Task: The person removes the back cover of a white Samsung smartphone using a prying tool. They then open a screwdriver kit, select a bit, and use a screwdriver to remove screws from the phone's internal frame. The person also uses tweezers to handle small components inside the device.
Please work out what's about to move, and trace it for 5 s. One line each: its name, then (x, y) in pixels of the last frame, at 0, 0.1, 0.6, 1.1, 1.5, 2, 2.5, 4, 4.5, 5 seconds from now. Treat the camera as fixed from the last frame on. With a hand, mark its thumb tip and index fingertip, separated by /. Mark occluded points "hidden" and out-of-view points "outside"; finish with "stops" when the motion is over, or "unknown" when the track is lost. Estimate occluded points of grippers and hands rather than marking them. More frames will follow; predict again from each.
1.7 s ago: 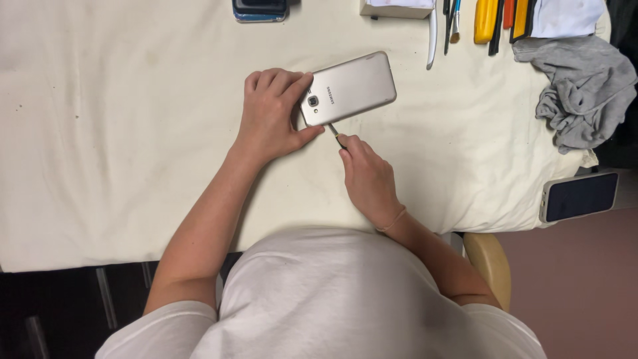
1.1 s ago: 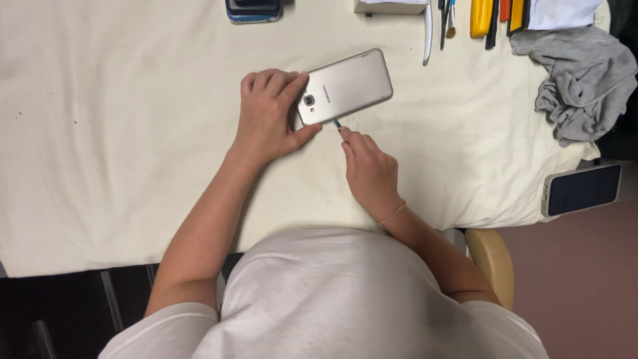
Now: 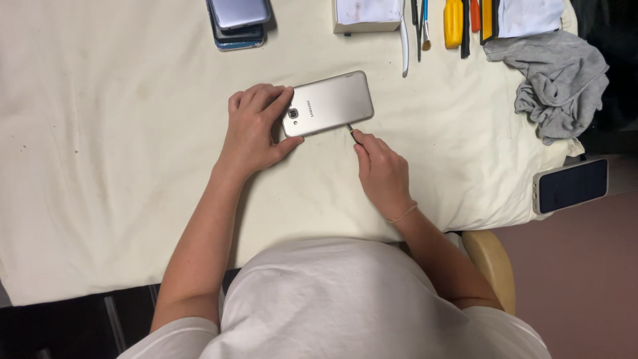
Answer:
Samsung smartphone body: (325, 104) (325, 103) (326, 102) (326, 102) (326, 103) (327, 105) (327, 104) (315, 108) (313, 109) (309, 110)
white Samsung back cover: (325, 104) (325, 103) (325, 102) (325, 102) (324, 103) (325, 105) (325, 104) (314, 107) stops
black and yellow metal pry tool: (360, 146) (361, 146) (381, 146) (380, 142) (392, 145) (399, 142) (390, 143) (365, 146) (375, 135) (375, 134)
left hand: (299, 140)/(291, 91) (299, 141)/(291, 91) (299, 141)/(291, 91) (300, 141)/(291, 91) (300, 141)/(291, 91) (299, 142)/(291, 92) (299, 141)/(291, 92) (349, 152)/(344, 104) (348, 154)/(348, 106) (347, 149)/(344, 109)
right hand: (359, 146)/(355, 137) (359, 146)/(355, 137) (373, 141)/(370, 132) (381, 144)/(377, 135) (382, 140)/(378, 131) (391, 139)/(388, 130) (386, 142)/(381, 133) (372, 148)/(361, 136) (375, 138)/(370, 126) (376, 137)/(372, 126)

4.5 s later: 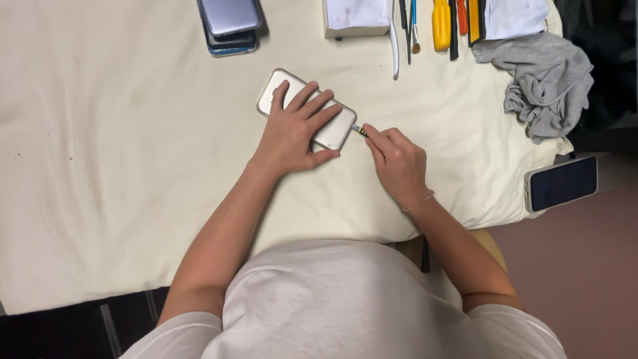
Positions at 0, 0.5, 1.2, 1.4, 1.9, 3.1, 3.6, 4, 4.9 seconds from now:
Samsung smartphone body: (307, 110) (303, 111) (299, 108) (292, 108) (292, 108) (303, 134) (301, 129) stops
white Samsung back cover: (307, 110) (305, 110) (287, 99) (286, 94) (195, 115) (198, 114) (208, 135) (211, 131) (257, 108)
black and yellow metal pry tool: (369, 136) (369, 135) (328, 166) (381, 151) (398, 142) stops
left hand: (343, 155)/(342, 107) (342, 150)/(338, 111) (290, 156)/(275, 101) (299, 130)/(268, 84) (233, 136)/(181, 108) (238, 143)/(220, 123) (248, 163)/(235, 144) (246, 156)/(218, 135) (232, 145)/(211, 113)
right hand: (369, 139)/(364, 127) (370, 137)/(366, 126) (328, 169)/(321, 161) (375, 148)/(375, 136) (311, 148)/(324, 118) (319, 182)/(330, 141) (314, 178)/(326, 139) (315, 178)/(327, 136) (298, 177)/(312, 127)

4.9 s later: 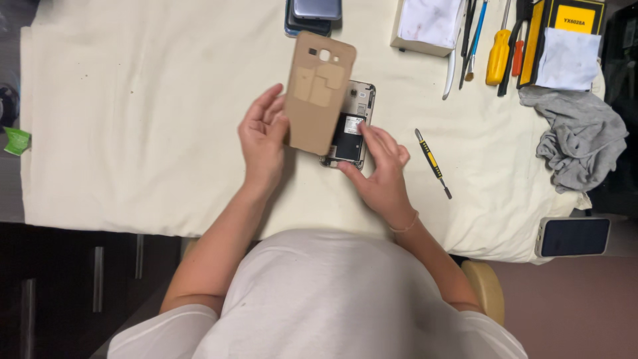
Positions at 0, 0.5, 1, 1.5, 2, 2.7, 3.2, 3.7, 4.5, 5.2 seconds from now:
white Samsung back cover: (318, 94) (250, 78) (270, 89) (259, 81) stops
small orange screwdriver: (519, 46) (519, 46) (519, 46) (519, 46) (519, 46) (519, 46) (518, 45) (542, 84) (427, 104) (471, 103)
yellow-handled screwdriver: (498, 57) (498, 57) (498, 57) (498, 57) (498, 57) (498, 54) (484, 58) stops
left hand: (286, 120)/(277, 86) (238, 109)/(251, 77) (303, 121)/(301, 105) (303, 114)/(302, 91) (307, 113)/(305, 90) (308, 113)/(306, 89) (307, 113)/(306, 89) (310, 107)/(303, 77) (379, 99)/(380, 97) (334, 174)/(333, 91)
right hand: (337, 166)/(363, 123) (360, 153)/(365, 179) (433, 135)/(431, 146) (467, 80)/(465, 77) (483, 80)/(480, 82) (489, 78)/(505, 67) (502, 77)/(505, 86) (554, 115)/(558, 113) (466, 108)/(473, 104) (466, 97)/(465, 86)

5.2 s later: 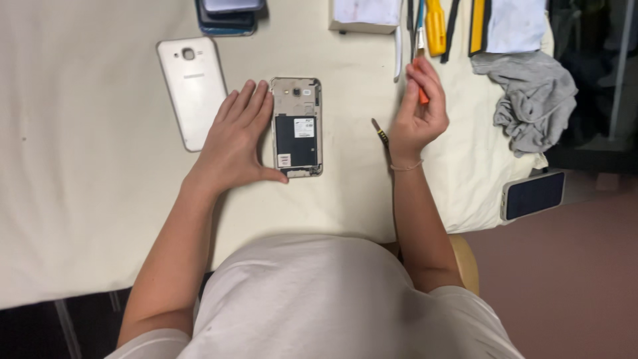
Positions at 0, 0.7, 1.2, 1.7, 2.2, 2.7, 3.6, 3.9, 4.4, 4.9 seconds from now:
Samsung smartphone body: (297, 128) (292, 127) (293, 126) (272, 126) (234, 116) (223, 66) stops
small orange screwdriver: (422, 88) (459, 27) hidden hidden hidden hidden hidden hidden hidden hidden
small stained white cloth: (515, 24) (523, 12) outside (451, 32) stops
yellow and black screwdriver kit case: (480, 24) (480, 24) (480, 24) (511, 4) (535, 27) (328, 125) (335, 128) (286, 141) (279, 128) (280, 125)
left hand: (290, 184)/(270, 92) (289, 180)/(273, 92) (293, 176)/(291, 98) (270, 176)/(268, 98) (264, 168)/(258, 116) (316, 176)/(298, 122) (332, 195)/(301, 130) (238, 151)/(202, 93) (191, 140)/(184, 107) (171, 135)/(160, 109)
right hand: (415, 81)/(413, 69) (496, 35)/(504, 18) (440, 10)/(437, 8) (474, 6)/outside (491, 45)/outside (330, 129)/(371, 100) (369, 123)/(372, 108) (330, 128)/(301, 109) (359, 140)/(355, 140) (357, 139)/(351, 122)

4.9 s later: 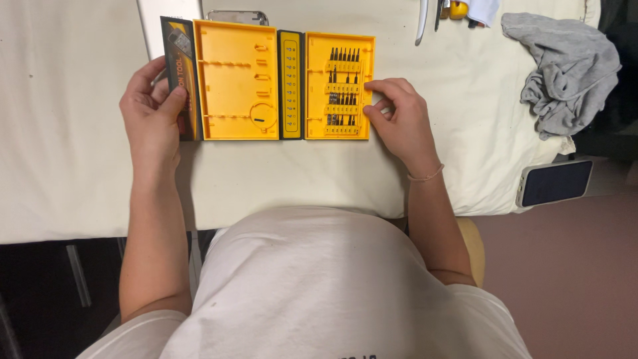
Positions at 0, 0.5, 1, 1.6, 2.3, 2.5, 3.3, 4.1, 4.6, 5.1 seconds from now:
small stained white cloth: (482, 11) (482, 11) (482, 11) (482, 11) (482, 11) (482, 11) outside (512, 1) stops
left hand: (179, 89)/(168, 61) (225, 102)/(196, 70) (315, 146)/(285, 83) (318, 146)/(280, 82) (319, 146)/(285, 80) (319, 145)/(303, 96) (318, 142)/(306, 89) stops
right hand: (370, 107)/(365, 88) (369, 111)/(367, 102) (366, 93)/(369, 54) (361, 93)/(361, 46) (361, 97)/(365, 65) (362, 93)/(365, 66) (451, 11)/outside (461, 32)/(477, 2) (353, 102)/(360, 62) (362, 113)/(362, 62)

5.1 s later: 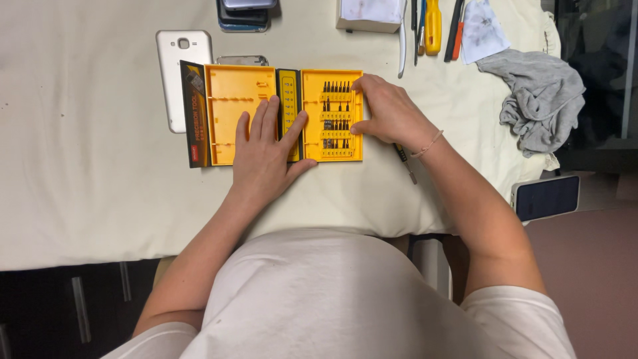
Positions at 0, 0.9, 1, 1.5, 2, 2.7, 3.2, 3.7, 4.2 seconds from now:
yellow and black screwdriver kit case: (289, 116) (289, 116) (289, 116) (289, 116) (289, 116) (286, 117) (291, 116) (341, 111) (338, 111)
black and yellow precision screwdriver: hidden (220, 33) (220, 33) (220, 33) (220, 33) (235, 29) (381, 21) (421, 116) (421, 121)
left hand: (318, 162)/(305, 115) (318, 162)/(306, 114) (318, 162)/(305, 113) (318, 162)/(305, 114) (317, 164)/(303, 118) (200, 161)/(196, 148) (204, 157)/(204, 149) (379, 158)/(372, 147) (344, 140)/(328, 93)
right hand: (357, 134)/(355, 90) (352, 133)/(362, 97) (351, 138)/(358, 93) (358, 137)/(356, 99) (339, 101)/(342, 93) (257, 27)/(254, 25) (373, 73)/(369, 75) (414, 143)/(425, 147) (368, 135)/(367, 122)

